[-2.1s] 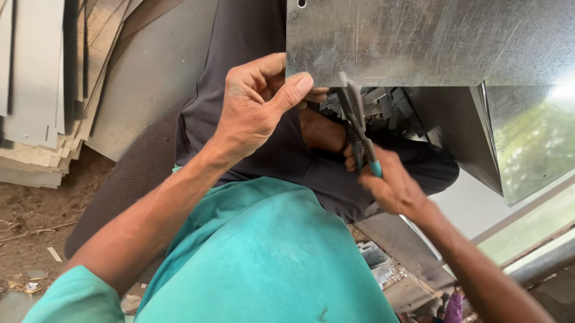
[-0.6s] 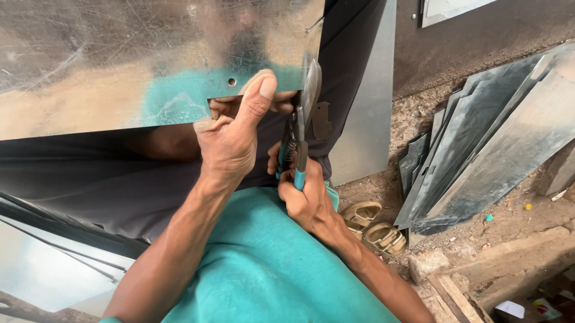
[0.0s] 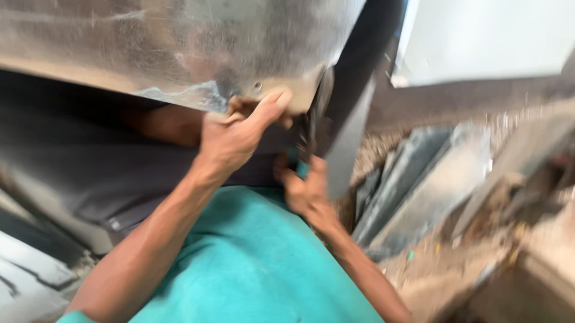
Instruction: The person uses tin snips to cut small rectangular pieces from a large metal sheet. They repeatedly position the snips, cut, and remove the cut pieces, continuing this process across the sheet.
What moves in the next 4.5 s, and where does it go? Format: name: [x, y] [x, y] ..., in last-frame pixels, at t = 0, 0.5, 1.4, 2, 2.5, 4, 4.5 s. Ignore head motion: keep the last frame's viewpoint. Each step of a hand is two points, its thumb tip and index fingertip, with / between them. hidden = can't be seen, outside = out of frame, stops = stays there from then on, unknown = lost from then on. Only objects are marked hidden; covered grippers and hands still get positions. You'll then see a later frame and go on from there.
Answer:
tin snips with teal handles: [312, 127] [232, 138] [279, 176] stops
large galvanized metal sheet: [180, 49] [113, 75] outside outside hidden hidden hidden
left hand: [273, 102]/[277, 97] [125, 139]/[131, 155] [171, 104]/[159, 87] outside unknown
right hand: [287, 166]/[281, 157] [262, 174]/[254, 162] [209, 127]/[212, 109] [339, 119]/[337, 111] outside outside [453, 67]/[449, 55]

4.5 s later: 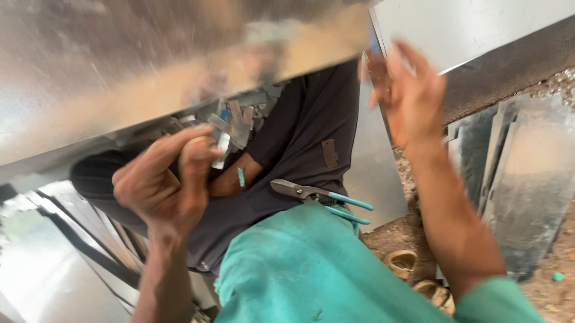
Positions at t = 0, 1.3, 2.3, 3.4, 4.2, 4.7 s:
tin snips with teal handles: [318, 196] [318, 196] [318, 196] [360, 201] [280, 163] [310, 148]
large galvanized metal sheet: [171, 58] [180, 120] [184, 124] [257, 113] [256, 137] [232, 145]
small dark notched marking gauge: [330, 153] [347, 106] [353, 105] [331, 132] stops
left hand: [214, 135]/[207, 120] [255, 121]/[293, 76] [245, 135]/[291, 73] [210, 178]/[213, 176] [245, 201]/[250, 198] [243, 164]/[248, 157]
right hand: [391, 63]/[390, 57] [342, 107]/[346, 96] [348, 103]/[352, 96] [376, 210]/[371, 197] [335, 173]/[320, 164] [337, 196]/[319, 177]

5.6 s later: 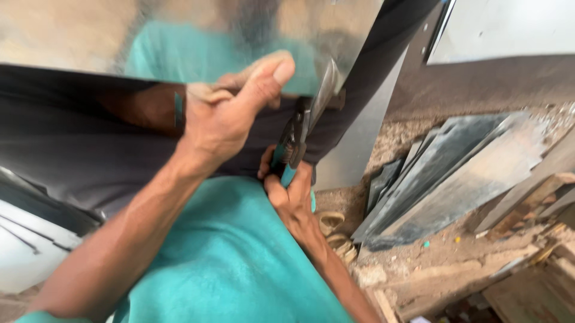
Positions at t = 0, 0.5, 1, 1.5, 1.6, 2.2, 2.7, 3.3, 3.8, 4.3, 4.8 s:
tin snips with teal handles: [300, 130] [321, 108] [352, 85] [304, 96] [303, 96] [326, 139] [331, 109] [317, 90] [328, 103] [338, 118] [338, 120]
large galvanized metal sheet: [189, 40] [195, 30] outside outside outside [179, 2] [171, 40] [172, 45] [168, 20] [164, 3] outside
rectangular metal offcut strip: hidden hidden [346, 6] [346, 6] [346, 6] [346, 6] [346, 6] [346, 6] [346, 6] outside [239, 61]
tiny metal corner offcut: hidden hidden hidden hidden hidden hidden hidden [205, 111] [164, 113] hidden hidden
left hand: [279, 80]/[281, 63] [282, 93]/[285, 77] [235, 70]/[250, 72] [342, 42]/[344, 22] [346, 41]/[346, 20] [297, 61]/[300, 50] [202, 120]/[170, 77] [208, 120]/[175, 75] [165, 99]/[156, 68] [244, 33]/outside [159, 95]/[174, 75]
right hand: [275, 177]/[268, 158] [284, 155]/[278, 142] [332, 144]/[332, 127] [270, 152]/[262, 132] [271, 150]/[262, 135] [304, 198]/[297, 163] [353, 175]/[330, 139] [338, 141]/[339, 135] [350, 151]/[351, 154] [324, 171]/[332, 165] [322, 174]/[313, 162]

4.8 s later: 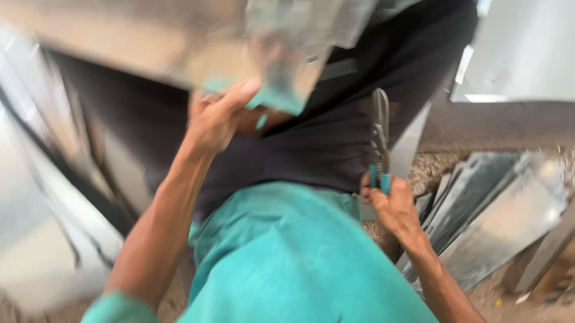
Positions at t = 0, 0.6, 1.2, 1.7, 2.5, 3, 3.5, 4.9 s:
tin snips with teal handles: [380, 148] [376, 135] [376, 150] [389, 114] [352, 109] [383, 128] [459, 87] [292, 99]
large galvanized metal sheet: [189, 40] [291, 43] [293, 22] [302, 38] [249, 37] [247, 43] outside [139, 85]
left hand: [277, 90]/[284, 81] [384, 77]/[388, 73] [240, 17]/[253, 26] [327, 55]/[343, 57] [369, 61]/[367, 52] [374, 58]/[369, 60] outside [258, 51]/[258, 34]
right hand: [372, 189]/[362, 181] [355, 186]/[347, 169] [378, 198]/[366, 182] [406, 164]/[391, 145] [320, 168]/[320, 159] [382, 187]/[389, 166] [413, 131]/[408, 114] [283, 167]/[275, 147]

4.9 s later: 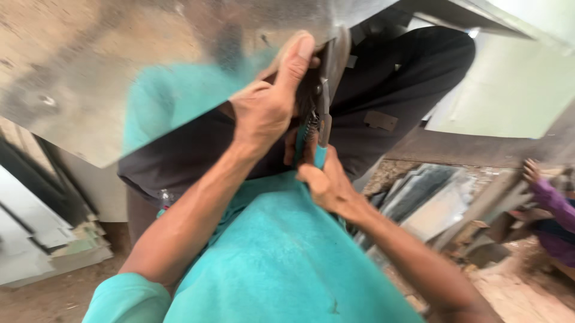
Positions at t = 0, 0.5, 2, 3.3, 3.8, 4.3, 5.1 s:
tin snips with teal handles: [323, 109] [336, 80] [354, 175] [354, 175] [354, 175] [354, 175] [393, 204]
large galvanized metal sheet: [153, 58] [124, 21] outside outside outside outside [357, 15]
small dark notched marking gauge: [380, 121] [380, 121] [380, 121] hidden [451, 33] [426, 67] [398, 106]
left hand: [302, 54]/[301, 32] [265, 35]/[268, 21] [261, 105]/[257, 112] [346, 75]/[341, 49] [347, 82]/[342, 70] [347, 83]/[342, 93] [417, 88]/[410, 82]
right hand: [300, 173]/[290, 150] [356, 127]/[364, 119] [392, 100]/[397, 89] [400, 140]/[387, 130] [474, 43]/[479, 35] [422, 120]/[428, 101] [375, 198]/[371, 187]

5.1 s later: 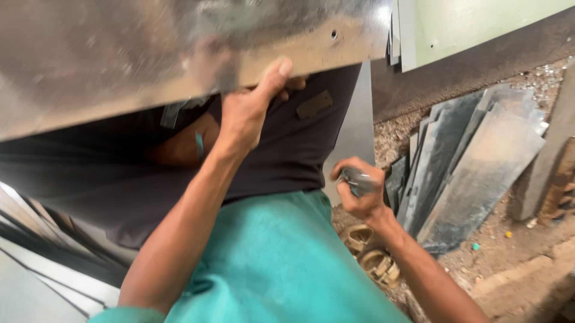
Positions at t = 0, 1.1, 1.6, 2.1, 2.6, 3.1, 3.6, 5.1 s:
tin snips with teal handles: [357, 181] [321, 151] [223, 147] [219, 138] [175, 144] [170, 135] [297, 120] [281, 110]
large galvanized metal sheet: [180, 49] [157, 65] [77, 65] [99, 85] [103, 84] [68, 95] [78, 69] [105, 72]
rectangular metal offcut strip: hidden hidden hidden hidden [147, 159] [101, 183] hidden hidden
left hand: [284, 71]/[289, 64] [201, 97]/[200, 88] [127, 162]/[138, 156] [135, 162]/[148, 163] [146, 166]/[154, 170] [116, 185]/[117, 186] [134, 140]/[150, 148] [189, 97]/[201, 94]
right hand: [341, 182]/[334, 172] [338, 184]/[336, 179] [274, 175]/[256, 158] [264, 158]/[263, 154] [229, 163]/[226, 159] [233, 153]/[235, 149] [323, 150]/[318, 152] [292, 175]/[278, 156]

